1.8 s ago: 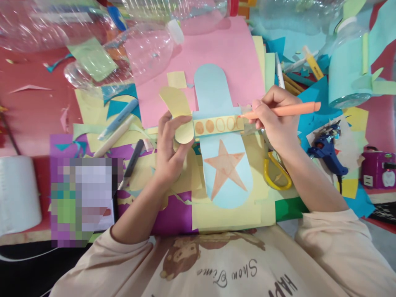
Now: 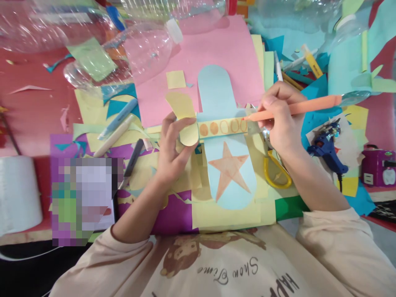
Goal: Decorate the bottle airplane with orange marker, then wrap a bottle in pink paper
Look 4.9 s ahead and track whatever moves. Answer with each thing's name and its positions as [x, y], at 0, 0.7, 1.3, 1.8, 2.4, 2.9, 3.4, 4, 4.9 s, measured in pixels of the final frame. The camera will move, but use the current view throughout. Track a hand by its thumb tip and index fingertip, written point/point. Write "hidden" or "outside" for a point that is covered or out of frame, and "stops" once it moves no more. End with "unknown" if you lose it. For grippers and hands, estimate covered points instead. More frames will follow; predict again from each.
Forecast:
orange marker: [292, 109] [263, 127] [262, 127] [263, 126] [264, 123] [264, 126] [265, 124] [265, 122] [264, 126]
right hand: [260, 93]/[265, 114] [235, 119]/[252, 132] [233, 125]/[257, 134] [235, 121]/[252, 132] [236, 115]/[253, 130] [233, 123]/[259, 132] [235, 120]/[255, 130] [237, 114]/[254, 127] [236, 124]/[261, 131]

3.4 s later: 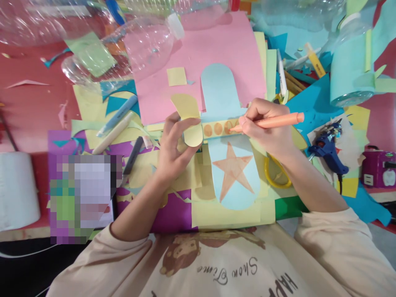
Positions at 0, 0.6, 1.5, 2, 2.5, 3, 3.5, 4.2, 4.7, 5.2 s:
right hand: [237, 119]/[256, 129] [239, 113]/[256, 126] [238, 123]/[262, 131] [238, 117]/[258, 130] [241, 112]/[255, 127] [239, 114]/[259, 127] [237, 122]/[262, 131] [240, 118]/[263, 128] [241, 111]/[260, 125] [241, 119]/[264, 129]

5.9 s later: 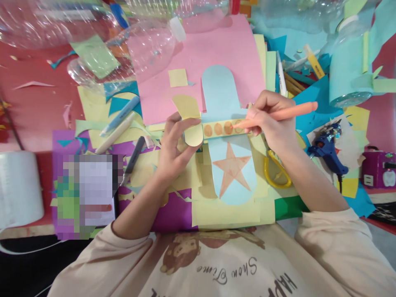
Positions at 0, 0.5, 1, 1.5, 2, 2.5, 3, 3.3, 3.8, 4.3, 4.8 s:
orange marker: [278, 116] [281, 117] [271, 122] [270, 125] [270, 125] [272, 123] [273, 120] [274, 120] [273, 122] [271, 124] [273, 121]
right hand: [245, 110]/[257, 123] [243, 108]/[256, 123] [240, 112]/[257, 128] [237, 119]/[257, 132] [239, 123]/[262, 132] [237, 117]/[258, 131] [241, 111]/[258, 127] [242, 110]/[259, 127] [241, 118]/[262, 130] [240, 122]/[262, 132] [242, 113]/[259, 127]

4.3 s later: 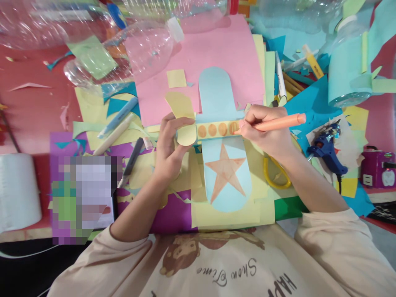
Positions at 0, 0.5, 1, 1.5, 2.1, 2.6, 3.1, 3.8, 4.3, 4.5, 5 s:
orange marker: [270, 125] [272, 122] [272, 123] [270, 125] [274, 120] [276, 120] [273, 124] [276, 121] [273, 123] [282, 114] [275, 118]
bottle airplane with blue paper wings: [222, 134] [222, 133] [222, 134] [222, 134] [222, 134] [222, 134] [222, 134] [222, 134] [222, 133] [220, 132] [213, 130]
left hand: [196, 141]/[193, 123] [196, 142]/[193, 124] [197, 141]/[193, 123] [195, 140]/[193, 124] [196, 140]/[193, 124] [196, 140]/[193, 124] [196, 140]/[192, 124] [196, 141]/[193, 123] [197, 141]/[193, 123] [193, 140]/[189, 118] [186, 136]/[184, 119]
right hand: [239, 123]/[261, 133] [241, 114]/[258, 127] [240, 119]/[259, 130] [240, 124]/[262, 132] [242, 115]/[260, 128] [241, 112]/[260, 128] [243, 121]/[262, 131] [244, 115]/[261, 130] [239, 119]/[258, 132] [246, 105]/[259, 124] [244, 106]/[255, 123]

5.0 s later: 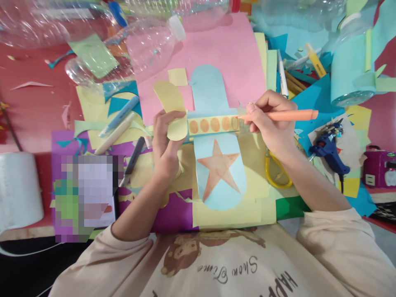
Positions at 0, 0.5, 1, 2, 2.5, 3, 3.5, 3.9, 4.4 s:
right hand: [246, 104]/[257, 122] [242, 111]/[256, 127] [241, 116]/[256, 130] [244, 108]/[257, 124] [246, 107]/[257, 124] [244, 115]/[260, 129] [244, 112]/[258, 127] [245, 106]/[259, 123] [242, 116]/[259, 128]

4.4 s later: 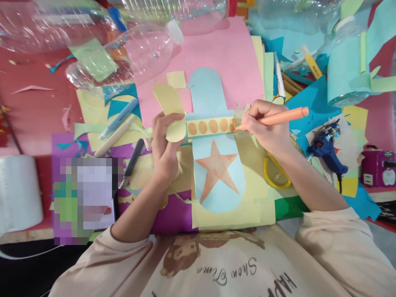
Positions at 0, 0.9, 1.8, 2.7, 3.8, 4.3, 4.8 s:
orange marker: [272, 120] [274, 117] [284, 112] [272, 121] [268, 146] [259, 158] [270, 154]
bottle airplane with blue paper wings: [213, 130] [213, 130] [213, 130] [199, 92] [219, 109] [220, 117] [220, 120]
left hand: [184, 132]/[184, 119] [184, 133]/[183, 120] [185, 135]/[180, 117] [196, 142]/[199, 127] [178, 126]/[177, 114] [216, 150]/[218, 136] [213, 151]/[216, 139]
right hand: [240, 117]/[256, 129] [245, 107]/[257, 124] [263, 90]/[247, 108] [240, 132]/[258, 112] [242, 144]/[235, 137] [238, 159]/[231, 150] [253, 151]/[235, 140]

